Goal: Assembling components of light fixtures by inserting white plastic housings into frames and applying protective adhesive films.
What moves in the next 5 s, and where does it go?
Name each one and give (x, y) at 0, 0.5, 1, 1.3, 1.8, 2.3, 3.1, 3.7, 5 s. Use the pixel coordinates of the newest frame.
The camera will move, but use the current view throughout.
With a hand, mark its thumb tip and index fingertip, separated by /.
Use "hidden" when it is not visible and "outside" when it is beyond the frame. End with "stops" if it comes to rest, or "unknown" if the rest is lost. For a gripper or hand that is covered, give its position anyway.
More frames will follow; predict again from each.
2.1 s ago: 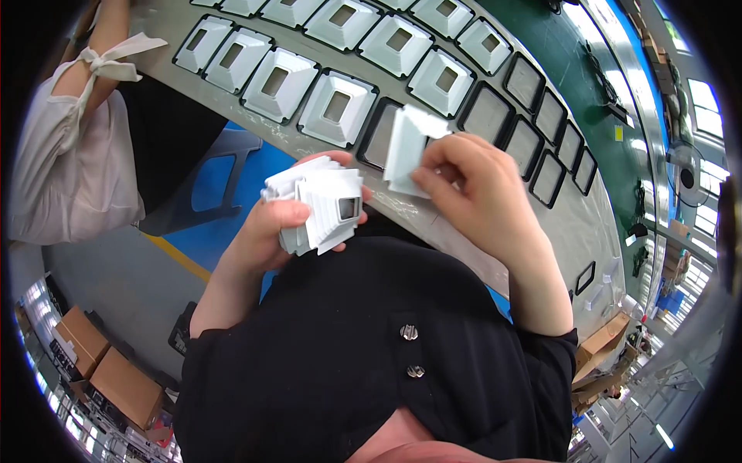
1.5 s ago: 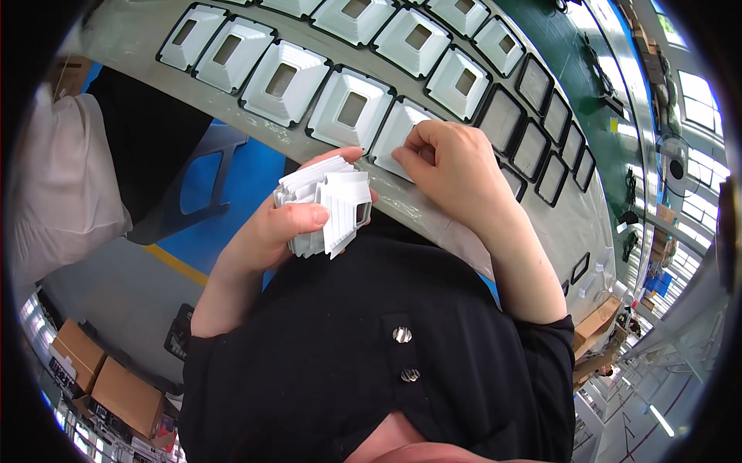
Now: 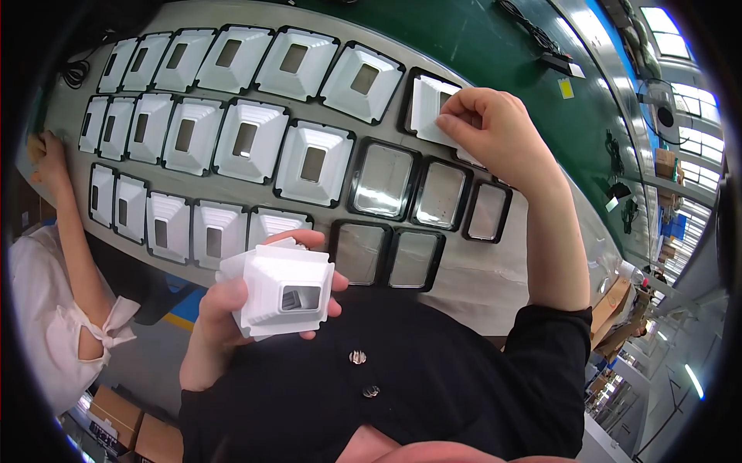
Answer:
stack of white plastic housings: (282, 291) (286, 289) (286, 327) (283, 307) (267, 294) (288, 332) (291, 346) (272, 332) (284, 322)
white plastic housing: (436, 109) (428, 100) (419, 110) stops
white plastic housing: hidden hidden (320, 318) (394, 203) (370, 178) stops
white plastic housing: hidden hidden hidden hidden hidden hidden (392, 376) (337, 276) (346, 260)
left hand: (238, 288)/(319, 237) (237, 277)/(329, 233) (252, 303)/(344, 270) (242, 298)/(327, 244) (227, 281)/(310, 229) (236, 302)/(324, 261) (287, 364)/(318, 279) (278, 352)/(290, 267) (299, 353)/(303, 261)
right hand: (445, 120)/(453, 122) (433, 115)/(449, 97) (370, 336)/(351, 335) (406, 221)/(413, 216) (377, 197)/(387, 191) (330, 351)/(270, 290) (367, 366)/(371, 336) (395, 277)/(357, 269) (357, 283)/(368, 273)

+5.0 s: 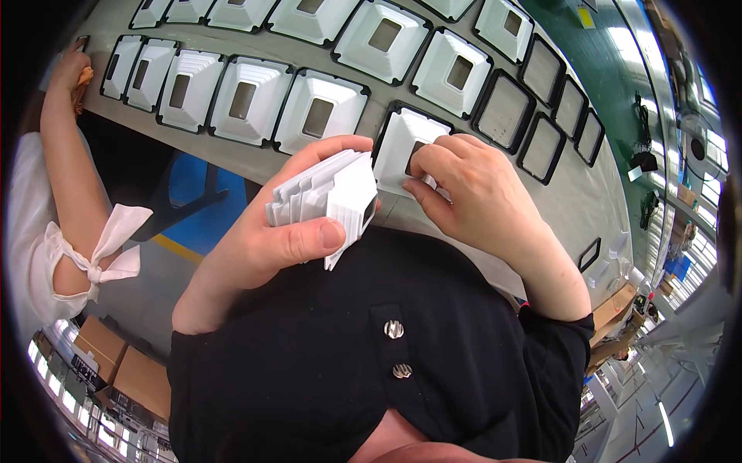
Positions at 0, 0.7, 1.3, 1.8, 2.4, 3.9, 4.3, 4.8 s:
stack of white plastic housings: (327, 204) (310, 198) (334, 221) (337, 245) (348, 258) (301, 176) (327, 131) (358, 134)
white plastic housing: hidden hidden (400, 230) (403, 250) (411, 259) (543, 121) (548, 77) (549, 73)
left hand: (353, 236)/(358, 143) (326, 250)/(345, 111) (393, 304)/(364, 116) (396, 309)/(390, 142) (403, 319)/(396, 155) (264, 195)/(303, 84) (302, 137)/(320, 63) (341, 101)/(371, 63)
right hand: (415, 184)/(430, 174) (409, 195)/(409, 167) (379, 296)/(412, 252) (386, 301)/(421, 266) (393, 302)/(427, 271) (536, 152)/(550, 136) (547, 108)/(557, 95) (554, 101)/(569, 84)

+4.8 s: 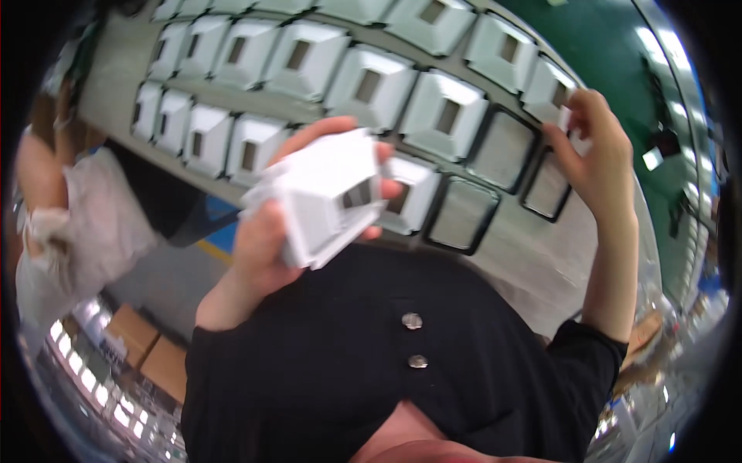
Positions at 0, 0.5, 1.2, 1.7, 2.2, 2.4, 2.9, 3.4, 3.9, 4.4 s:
stack of white plastic housings: (321, 199) (320, 277) (314, 235) (328, 203) (358, 233) (359, 264) (350, 286) (337, 252) (339, 241) (341, 229)
white plastic housing: hidden (376, 280) (507, 151) (506, 137) (501, 150) stops
white plastic housing: hidden hidden hidden hidden hidden hidden (418, 295) (460, 221) (457, 211) (458, 212)
left hand: (274, 198)/(348, 117) (327, 300)/(368, 183) (285, 240)/(341, 154) (308, 204)/(348, 134) (364, 277)/(380, 147) (367, 328)/(385, 169) (355, 336)/(377, 193) (339, 279)/(364, 169) unknown
right hand: (554, 124)/(569, 104) (383, 305)/(351, 245) (522, 206)/(484, 170) (519, 187)/(480, 155) (474, 265)/(461, 222) (424, 275)/(426, 228) (402, 328)/(417, 315) (458, 249)/(470, 247) (459, 233)/(474, 239) (533, 202)/(536, 193)

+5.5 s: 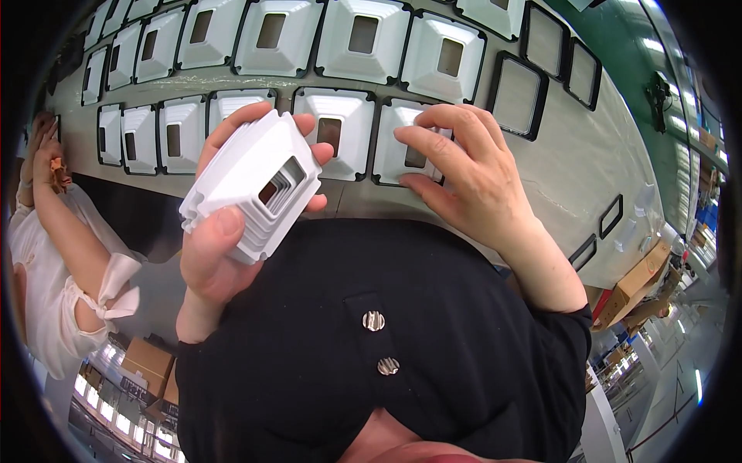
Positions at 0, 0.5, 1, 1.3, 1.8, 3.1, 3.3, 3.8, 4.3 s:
stack of white plastic housings: (253, 186) (251, 177) (272, 211) (271, 251) (269, 272) (281, 270) (281, 276) (285, 276) (290, 276)
white plastic housing: hidden hidden hidden hidden (340, 252) (356, 261) (355, 265) (361, 254) (367, 262)
left hand: (238, 211)/(263, 103) (223, 201)/(260, 95) (325, 324)/(280, 85) (329, 367)/(282, 109) (347, 366)/(302, 127) (351, 334)/(322, 149) (347, 343)/(323, 157) unknown
right hand: (415, 178)/(406, 137) (436, 189)/(444, 166) (340, 287)/(347, 233) (344, 273)/(362, 252) (347, 315)/(374, 262) (353, 318)/(386, 271) (356, 319)/(389, 274) (360, 314)/(394, 271) (362, 311)/(399, 267)

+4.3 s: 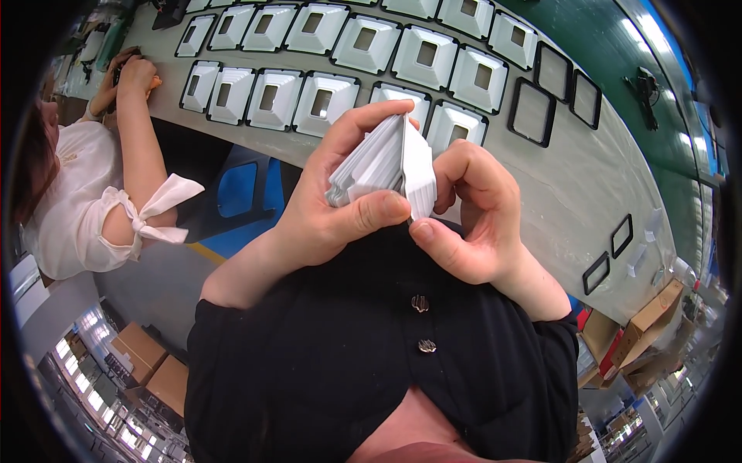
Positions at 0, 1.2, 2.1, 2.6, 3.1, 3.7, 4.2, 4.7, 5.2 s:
stack of white plastic housings: (366, 163) (374, 166) (356, 195) (366, 177) (354, 169) (363, 133) (414, 196) (412, 152) (369, 98)
white plastic housing: (419, 171) (421, 152) (405, 189) (408, 184) (400, 173) (482, 124) (477, 133) (561, 81) (557, 76)
left hand: (409, 209)/(406, 101) (404, 205)/(372, 92) (344, 159)/(398, 117) (405, 192)/(400, 120) (375, 192)/(372, 105) (342, 145)/(346, 69) (390, 218)/(460, 162) (389, 179)/(430, 117) (347, 95)/(349, 54)
right hand: (405, 227)/(438, 193) (438, 191)/(438, 163) (410, 233)/(435, 212) (408, 215)/(418, 211) (404, 221)/(417, 194) (457, 180)/(498, 155) (486, 178)/(489, 156) (558, 102)/(570, 109) (556, 94)/(570, 94)

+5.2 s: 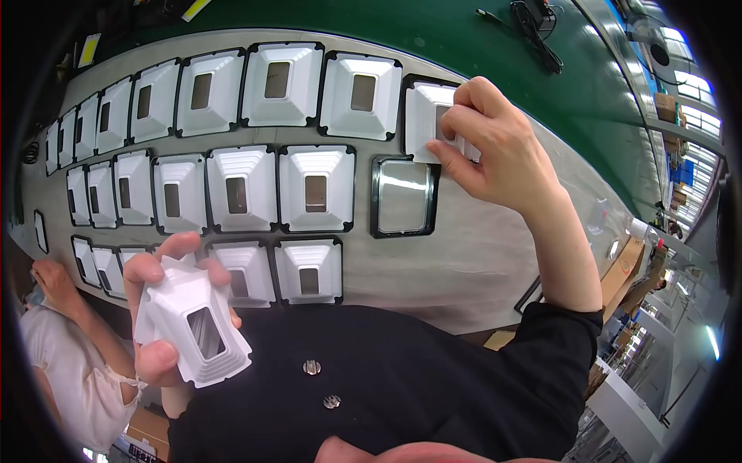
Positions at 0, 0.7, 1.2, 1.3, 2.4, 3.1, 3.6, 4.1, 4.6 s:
stack of white plastic housings: (194, 323) (200, 310) (196, 313) (201, 304) (208, 316) (212, 301) (231, 370) (247, 378) (250, 357)
white plastic housing: hidden hidden hidden hidden (412, 215) (407, 198) stops
left hand: (174, 353)/(158, 261) (179, 348)/(169, 248) (173, 342)/(165, 240) (176, 333)/(177, 223) (223, 361)/(164, 275) (217, 334)/(176, 221) (235, 454)/(229, 236) (213, 419)/(258, 271) (244, 389)/(272, 256)
right hand: (439, 145)/(460, 139) (416, 95)/(394, 76) (395, 108)/(376, 93) (392, 153)/(367, 139) (415, 235)/(436, 235) (409, 235)/(421, 214) (297, 362)/(283, 355) (321, 364)/(304, 366) (318, 367)/(314, 356)

